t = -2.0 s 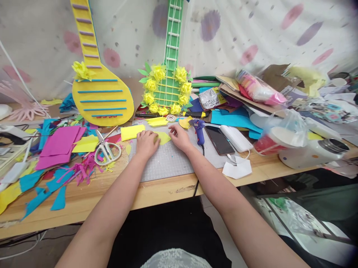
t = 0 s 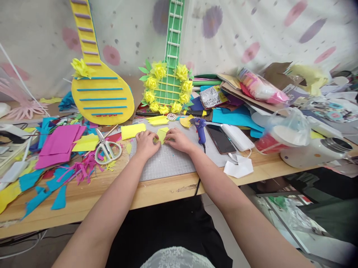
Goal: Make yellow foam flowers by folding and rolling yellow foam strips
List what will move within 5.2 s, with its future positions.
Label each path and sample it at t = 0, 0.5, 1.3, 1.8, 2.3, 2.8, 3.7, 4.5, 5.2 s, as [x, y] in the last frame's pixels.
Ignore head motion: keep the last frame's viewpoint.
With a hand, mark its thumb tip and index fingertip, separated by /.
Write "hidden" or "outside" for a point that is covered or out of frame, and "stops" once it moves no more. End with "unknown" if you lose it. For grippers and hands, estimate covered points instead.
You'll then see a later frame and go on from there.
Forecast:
right hand: [165, 142]/[164, 142] [166, 141]/[163, 136] [167, 139]/[165, 135] [167, 138]/[165, 139] [166, 138]/[165, 139] [167, 141]/[166, 137] [170, 140]/[167, 137] [170, 136]/[170, 127] [168, 138]/[164, 132]

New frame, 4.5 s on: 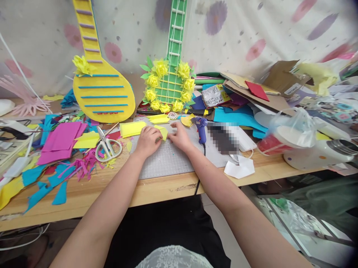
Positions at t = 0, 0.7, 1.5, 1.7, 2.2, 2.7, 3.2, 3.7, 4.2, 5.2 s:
left hand: [160, 139]/[162, 139] [159, 138]/[160, 133] [158, 137]/[158, 131] [157, 137]/[158, 131] [157, 137]/[159, 134] [160, 137]/[159, 138] [159, 138]/[160, 137] [150, 139]/[160, 135] [149, 136]/[152, 133] [153, 136]/[156, 137]
right hand: [170, 135]/[170, 126] [168, 136]/[165, 130] [165, 135]/[164, 132] [166, 137]/[164, 133] [167, 137]/[163, 133] [166, 137]/[161, 137] [167, 138]/[161, 137] [168, 139]/[161, 136] [166, 140]/[160, 134] [169, 137]/[164, 133]

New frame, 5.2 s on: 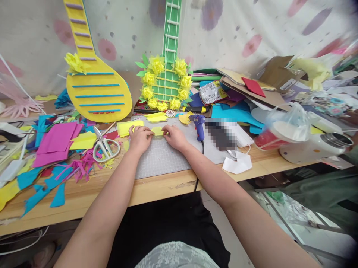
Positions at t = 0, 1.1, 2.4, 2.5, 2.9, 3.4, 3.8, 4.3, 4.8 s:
left hand: [151, 135]/[155, 136] [151, 136]/[153, 131] [152, 135]/[151, 128] [152, 135]/[152, 131] [152, 135]/[155, 136] [158, 134]/[155, 136] [156, 135]/[155, 135] [148, 136]/[154, 134] [157, 127]/[160, 125]
right hand: [167, 135]/[162, 132] [167, 135]/[163, 132] [165, 133]/[164, 132] [165, 133]/[164, 132] [164, 133]/[164, 132] [163, 133]/[164, 131] [167, 134]/[164, 131] [168, 134]/[165, 132] [173, 128]/[174, 126]

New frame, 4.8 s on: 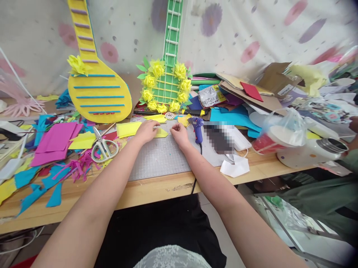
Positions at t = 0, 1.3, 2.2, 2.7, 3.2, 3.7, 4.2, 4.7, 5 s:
left hand: [156, 129]/[160, 126] [154, 133]/[153, 127] [158, 131]/[158, 125] [163, 138]/[158, 128] [150, 139]/[150, 128] [151, 140]/[153, 132] [150, 138]/[153, 130] [151, 136]/[150, 129] [151, 135]/[149, 128]
right hand: [172, 130]/[173, 128] [168, 132]/[166, 128] [169, 127]/[172, 125] [164, 136]/[160, 133] [167, 133]/[163, 134] [166, 138]/[162, 132] [167, 136]/[162, 128] [165, 135]/[164, 127] [164, 134]/[165, 124]

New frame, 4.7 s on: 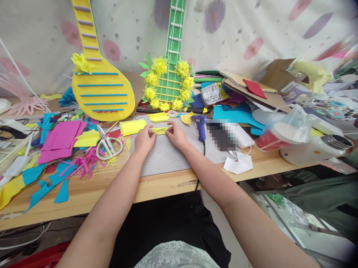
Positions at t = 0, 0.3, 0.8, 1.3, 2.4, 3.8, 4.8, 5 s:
left hand: [154, 134]/[153, 127] [155, 133]/[152, 126] [154, 134]/[152, 127] [154, 134]/[151, 127] [158, 133]/[157, 134] [151, 134]/[156, 133] [157, 129]/[157, 129] [157, 131]/[158, 130]

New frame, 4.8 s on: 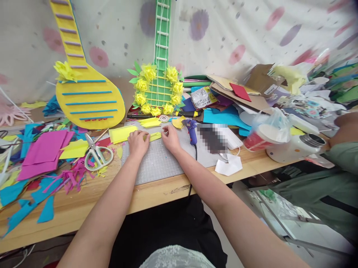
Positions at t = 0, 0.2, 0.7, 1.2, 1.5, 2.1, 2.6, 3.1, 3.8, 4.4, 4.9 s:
left hand: [149, 135]/[149, 135] [149, 137]/[150, 136] [150, 142]/[153, 141] [153, 135]/[151, 135] [157, 138]/[153, 137] [157, 141]/[155, 138] [160, 139]/[156, 138] [160, 139]/[156, 139] [162, 142]/[157, 142] [163, 142]/[157, 141] [161, 136]/[158, 140]
right hand: [163, 132]/[162, 129] [160, 134]/[158, 128] [162, 138]/[158, 138] [160, 138]/[157, 136] [161, 133]/[160, 127] [157, 132]/[162, 128] [155, 132]/[161, 128] [152, 135]/[159, 128] [158, 130]/[164, 126] stops

